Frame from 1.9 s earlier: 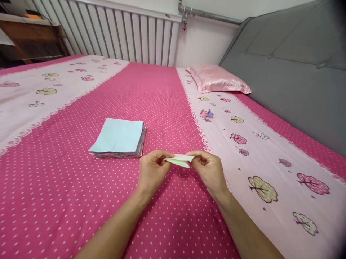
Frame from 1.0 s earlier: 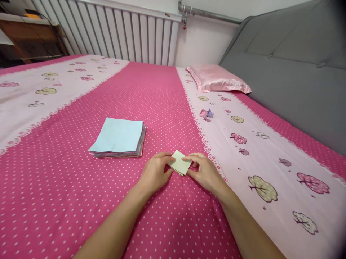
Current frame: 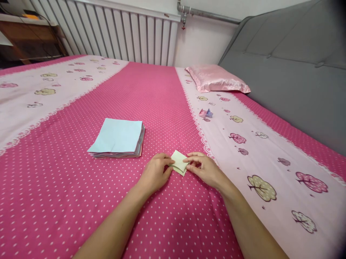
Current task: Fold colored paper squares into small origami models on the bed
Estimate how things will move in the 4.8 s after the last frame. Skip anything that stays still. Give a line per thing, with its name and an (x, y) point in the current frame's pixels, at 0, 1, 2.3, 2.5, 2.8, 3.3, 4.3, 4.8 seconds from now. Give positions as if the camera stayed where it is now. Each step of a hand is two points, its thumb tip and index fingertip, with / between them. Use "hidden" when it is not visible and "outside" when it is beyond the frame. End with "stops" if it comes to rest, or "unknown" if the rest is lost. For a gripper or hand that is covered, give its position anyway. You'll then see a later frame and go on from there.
pale green folded paper: (180, 163) (179, 163) (178, 162) (179, 163) (182, 162) (179, 155) (174, 156) (173, 156)
left hand: (171, 166)/(177, 163) (168, 161)/(172, 162) (161, 160)/(165, 162) (166, 160)/(176, 154) (172, 161)/(177, 157) (172, 155)/(176, 160) (181, 161)/(181, 157) (181, 162)/(179, 157)
right hand: (188, 166)/(183, 162) (188, 159)/(185, 159) (193, 163)/(183, 157) (194, 162)/(183, 156) (192, 164)/(183, 156) (185, 160)/(183, 154) (183, 160)/(180, 151) (182, 161)/(178, 157)

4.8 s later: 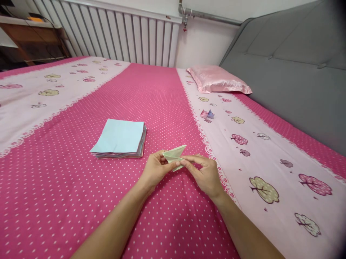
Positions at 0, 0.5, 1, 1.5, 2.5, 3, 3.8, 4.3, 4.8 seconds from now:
pale green folded paper: (175, 156) (175, 155) (174, 153) (177, 155) (186, 168) (184, 164) (182, 159) stops
left hand: (183, 162)/(181, 158) (186, 165)/(184, 163) (182, 161)/(180, 159) (186, 166)/(185, 165) (176, 160)/(178, 160) (182, 163)/(178, 152) (182, 161)/(181, 157) (180, 160)/(176, 164) (179, 155)/(180, 162)
right hand: (184, 161)/(180, 158) (184, 160)/(183, 159) (186, 159)/(185, 155) (184, 162)/(183, 157) (190, 161)/(184, 161) (183, 164)/(188, 157) (181, 167)/(178, 162) (186, 159)/(185, 157) (188, 156)/(189, 155)

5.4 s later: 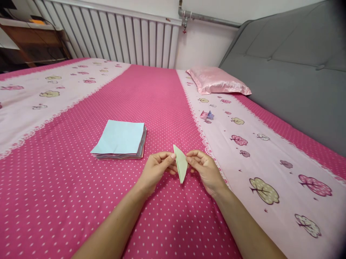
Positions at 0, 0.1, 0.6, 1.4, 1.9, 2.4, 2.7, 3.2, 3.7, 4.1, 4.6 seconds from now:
pale green folded paper: (181, 163) (179, 164) (178, 172) (180, 167) (180, 163) (177, 160) (181, 169) (183, 175) (184, 170) (186, 170) (183, 174)
left hand: (178, 156)/(181, 160) (181, 158)/(182, 159) (187, 168)/(189, 158) (182, 169)/(184, 151) (181, 164)/(178, 145) (183, 167)/(177, 146) (187, 171)/(184, 154) (186, 170)/(183, 157) (192, 180)/(186, 161) (184, 183)/(182, 157) (175, 176)/(180, 172)
right hand: (187, 158)/(187, 157) (186, 158)/(187, 157) (182, 163)/(181, 162) (186, 165)/(178, 159) (187, 165)/(178, 154) (185, 164)/(183, 150) (183, 164)/(184, 158) (182, 165)/(181, 166) (184, 161)/(185, 165) (187, 159)/(187, 163) (182, 166)/(182, 164)

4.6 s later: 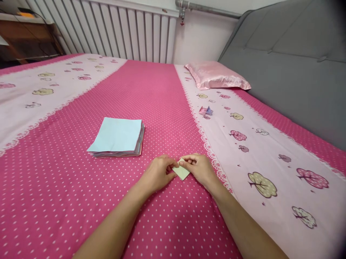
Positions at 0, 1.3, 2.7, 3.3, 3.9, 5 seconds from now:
pale green folded paper: (181, 170) (181, 170) (183, 162) (182, 165) (182, 164) (179, 154)
left hand: (173, 172)/(178, 169) (173, 166)/(172, 170) (182, 163)/(181, 165) (186, 164)/(182, 168) (184, 165)/(182, 166) (178, 157)/(174, 156)
right hand: (180, 162)/(180, 160) (185, 167)/(186, 165) (184, 161)/(183, 157) (182, 163)/(184, 164) (185, 156)/(185, 165) (180, 163)/(179, 155)

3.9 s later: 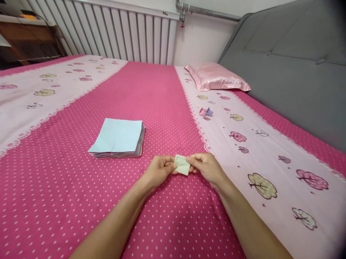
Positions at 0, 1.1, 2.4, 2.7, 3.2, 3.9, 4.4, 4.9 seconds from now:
pale green folded paper: (182, 165) (180, 155) (178, 156) (180, 153) (177, 161) stops
left hand: (184, 166)/(183, 166) (179, 157)/(175, 157) (182, 161)/(183, 159) (181, 161)/(178, 158) (169, 162)/(173, 161) (171, 164)/(168, 170) (169, 163)/(168, 164) (171, 165)/(171, 165)
right hand: (185, 157)/(186, 165) (180, 164)/(179, 156) (183, 160)/(181, 152) (184, 160)/(183, 148) (187, 162)/(181, 163) (182, 164)/(184, 167) (181, 163)/(183, 164) (180, 165)/(179, 164)

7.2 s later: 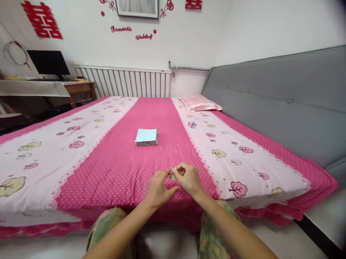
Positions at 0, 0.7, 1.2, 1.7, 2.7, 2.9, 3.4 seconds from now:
pale green folded paper: (173, 175) (166, 164) (167, 163) (166, 160) (167, 164) stops
left hand: (177, 185)/(173, 170) (167, 168)/(166, 161) (170, 168)/(169, 163) (169, 166)/(168, 161) (169, 171)/(166, 166) stops
right hand: (173, 169)/(175, 173) (167, 158)/(167, 162) (166, 161)/(167, 160) (168, 160)/(166, 157) (168, 166)/(169, 164) (168, 166)/(169, 166) (169, 162)/(168, 161)

